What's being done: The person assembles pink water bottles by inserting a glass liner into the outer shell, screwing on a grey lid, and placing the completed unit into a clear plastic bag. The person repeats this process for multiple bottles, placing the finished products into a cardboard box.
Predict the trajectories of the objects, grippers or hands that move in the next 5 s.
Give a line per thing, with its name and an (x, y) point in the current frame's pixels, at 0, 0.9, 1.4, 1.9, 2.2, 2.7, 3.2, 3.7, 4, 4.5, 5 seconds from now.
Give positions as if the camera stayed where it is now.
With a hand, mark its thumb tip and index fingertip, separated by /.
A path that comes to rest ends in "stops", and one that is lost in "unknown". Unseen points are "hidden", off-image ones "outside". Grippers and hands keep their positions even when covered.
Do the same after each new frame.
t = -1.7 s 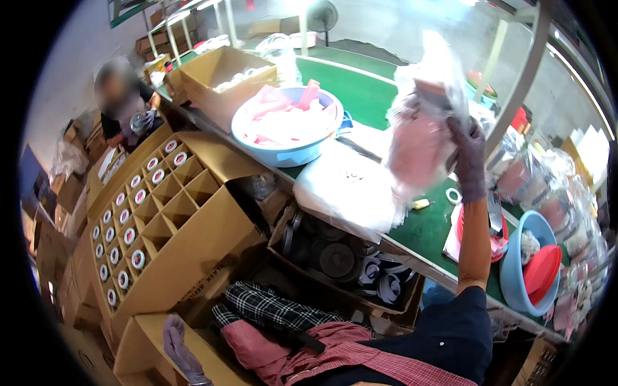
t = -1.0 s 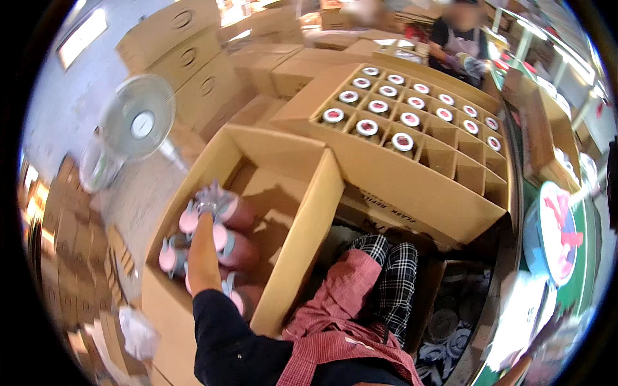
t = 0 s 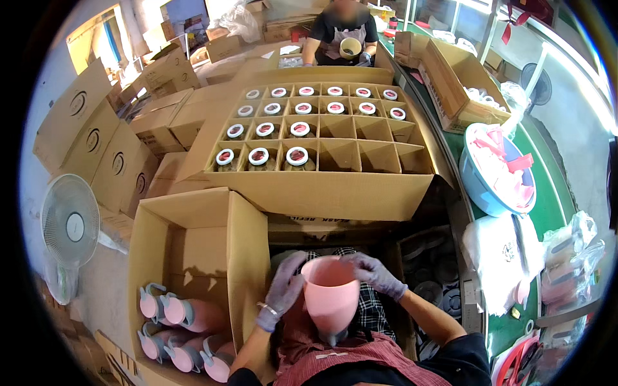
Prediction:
pink flask shell with grey handle: (331, 297) (334, 278) (341, 301) (341, 301) (346, 300) (346, 303) (344, 307) stops
silvery glass liner: (335, 109) (338, 98) (329, 204) (333, 260) (339, 278) (340, 280) hidden hidden hidden (341, 281) (341, 281)
round grey screw lid: hidden hidden hidden hidden hidden hidden (387, 233) (334, 272) (341, 275) (319, 231) (334, 227)
left hand: (310, 281)/(310, 262) (330, 264)/(338, 263) (296, 200)/(331, 191) (318, 250)/(326, 233) (331, 288)/(345, 274) (338, 288)/(346, 281) (381, 265)/(388, 232) (326, 281)/(330, 264) (327, 283)/(328, 270) (292, 237)/(312, 235) (311, 252)/(317, 227)
right hand: (352, 268)/(348, 263) (336, 90)/(337, 76) (352, 212)/(346, 188) (382, 268)/(379, 258) (396, 289)/(397, 282) (410, 248)/(412, 247) (414, 236)/(407, 230) (344, 273)/(336, 261) (343, 265)/(337, 257) (336, 244)/(352, 206) (348, 225)/(328, 240)

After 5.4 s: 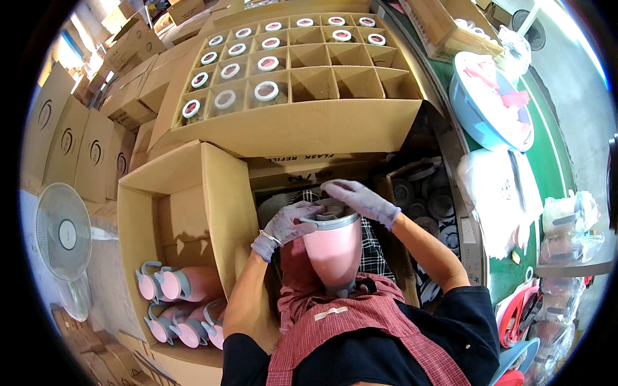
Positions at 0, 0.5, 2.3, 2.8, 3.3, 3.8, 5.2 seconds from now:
pink flask shell with grey handle: (333, 251) (346, 257) (356, 240) (363, 241) (365, 240) (362, 241) (356, 238)
round grey screw lid: (330, 212) (351, 225) (400, 225) (404, 223) (402, 224) (396, 212) (387, 210)
left hand: (313, 229)/(317, 210) (305, 217)/(316, 211) (313, 240)/(314, 239) (324, 233)/(324, 230) (323, 231)/(322, 226) (317, 229)/(319, 233) (303, 227)/(305, 236)
right hand: (330, 190)/(325, 186) (355, 222)/(343, 209) (385, 209)/(376, 199) (409, 201)/(391, 194) (410, 210)/(392, 194) (415, 233)/(393, 194) (395, 242)/(379, 196)

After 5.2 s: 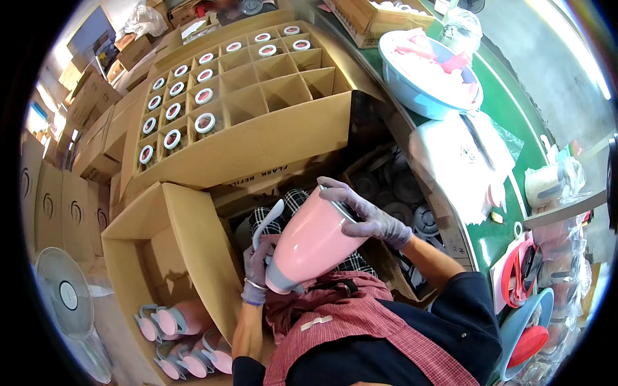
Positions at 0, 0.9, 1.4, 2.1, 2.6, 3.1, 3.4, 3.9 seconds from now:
pink flask shell with grey handle: (314, 240) (299, 308) (289, 276) (300, 260) (299, 256) (299, 256) (299, 256) (298, 261)
round grey screw lid: (343, 206) (308, 286) (295, 240) (299, 220) (289, 224) (289, 224) (289, 224) (288, 233)
clear plastic bag: hidden hidden hidden (451, 155) (377, 154) (295, 180) (279, 194) (308, 223)
left hand: (267, 241)/(272, 249) (283, 246)/(282, 252) (270, 270)/(276, 275) (292, 231)/(282, 216) (309, 184)/(303, 167) (264, 184)/(268, 180) (255, 218)/(262, 214) (277, 286)/(266, 269)
right hand: (347, 235)/(322, 194) (331, 280)/(320, 284) (364, 195)/(365, 186) (460, 138)/(458, 145) (333, 162)/(332, 162) (311, 156)/(305, 159) (304, 195)/(310, 187) (335, 282)/(331, 275)

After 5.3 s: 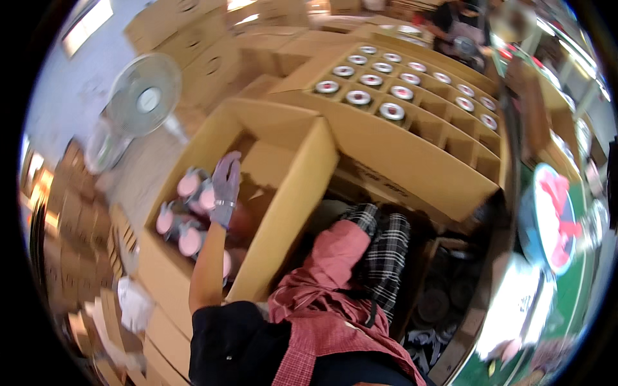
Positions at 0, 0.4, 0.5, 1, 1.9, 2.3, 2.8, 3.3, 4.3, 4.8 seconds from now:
pink flask shell with grey handle: (228, 208) (228, 214) (242, 205) (379, 226) (375, 240) (373, 249) (373, 249) (371, 257) stops
silvery glass liner: (464, 104) (464, 104) (464, 104) (464, 104) (466, 111) (451, 117) (389, 205) (374, 236) (379, 238) (379, 238)
round grey screw lid: hidden hidden hidden hidden hidden hidden hidden (434, 308) (435, 196) (397, 192)
left hand: (233, 167)/(234, 159) (231, 201)/(213, 183) (232, 191)/(215, 175) (348, 251)/(347, 241) (366, 221)/(374, 226) (395, 144)/(414, 151) (385, 187)/(393, 180) (364, 243)/(370, 232) (428, 216)/(438, 189) (379, 191)/(388, 189)

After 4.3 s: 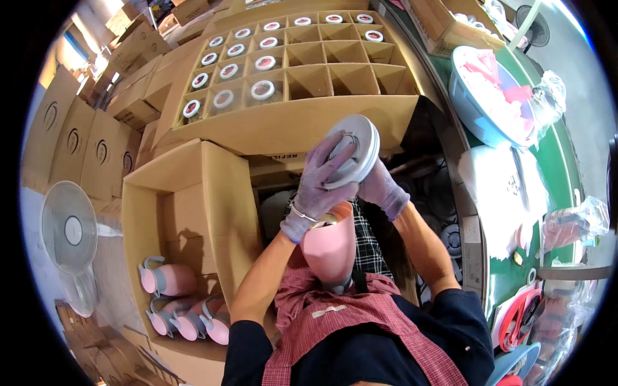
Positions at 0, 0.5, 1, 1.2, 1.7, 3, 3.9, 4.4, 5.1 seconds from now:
pink flask shell with grey handle: (329, 248) (329, 248) (324, 252) (324, 249) (327, 251) (369, 230) (369, 232) (353, 233) (357, 233)
round grey screw lid: (350, 152) (307, 170) (319, 221) (318, 217) (323, 219) (416, 230) (415, 232) (389, 204) (401, 214)
left hand: (353, 180)/(348, 144) (291, 182)/(301, 170) (320, 233)/(319, 213) (313, 228)/(309, 211) (319, 237)/(314, 218) (334, 233)/(333, 230) (334, 234)/(335, 227) (314, 229)/(323, 230) (308, 217)/(317, 223)
right hand: (339, 171)/(343, 142) (354, 164)/(339, 180) (314, 208)/(309, 198) (313, 205)/(302, 199) (321, 213)/(304, 206) (409, 200)/(391, 194) (406, 195)/(385, 195) (413, 262)/(373, 190) (394, 237)/(382, 188)

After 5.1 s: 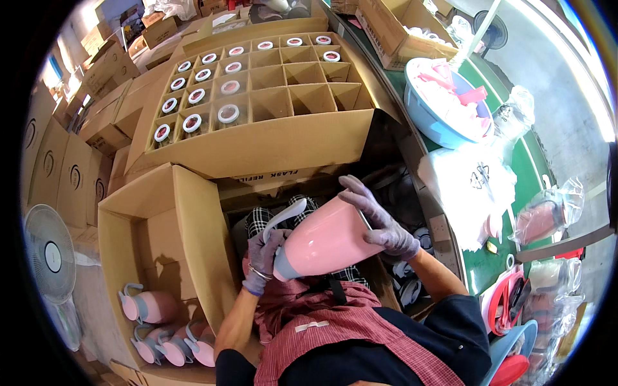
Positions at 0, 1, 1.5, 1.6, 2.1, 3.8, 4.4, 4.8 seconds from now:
pink flask shell with grey handle: (325, 239) (312, 295) (297, 247) (299, 257) stops
round grey screw lid: (365, 217) (344, 272) (303, 210) (296, 222) stops
clear plastic bag: hidden hidden hidden hidden (463, 186) (366, 177) (291, 204) (313, 218)
white flask wrapped in plastic: (514, 114) (514, 114) (514, 114) (514, 114) (518, 124) (516, 135) stops
left hand: (278, 231)/(287, 236) (326, 289)/(332, 295) (262, 278)/(268, 279) (271, 290)/(278, 294) (227, 221)/(239, 219) (293, 163)/(296, 167) (251, 231)/(258, 232) (252, 278)/(260, 277)
right hand: (362, 240)/(345, 196) (351, 275)/(344, 260) (313, 210)/(303, 202) (316, 208)/(310, 201) (502, 151)/(518, 152) (372, 167)/(359, 162) (316, 198)/(315, 198) (332, 289)/(326, 285)

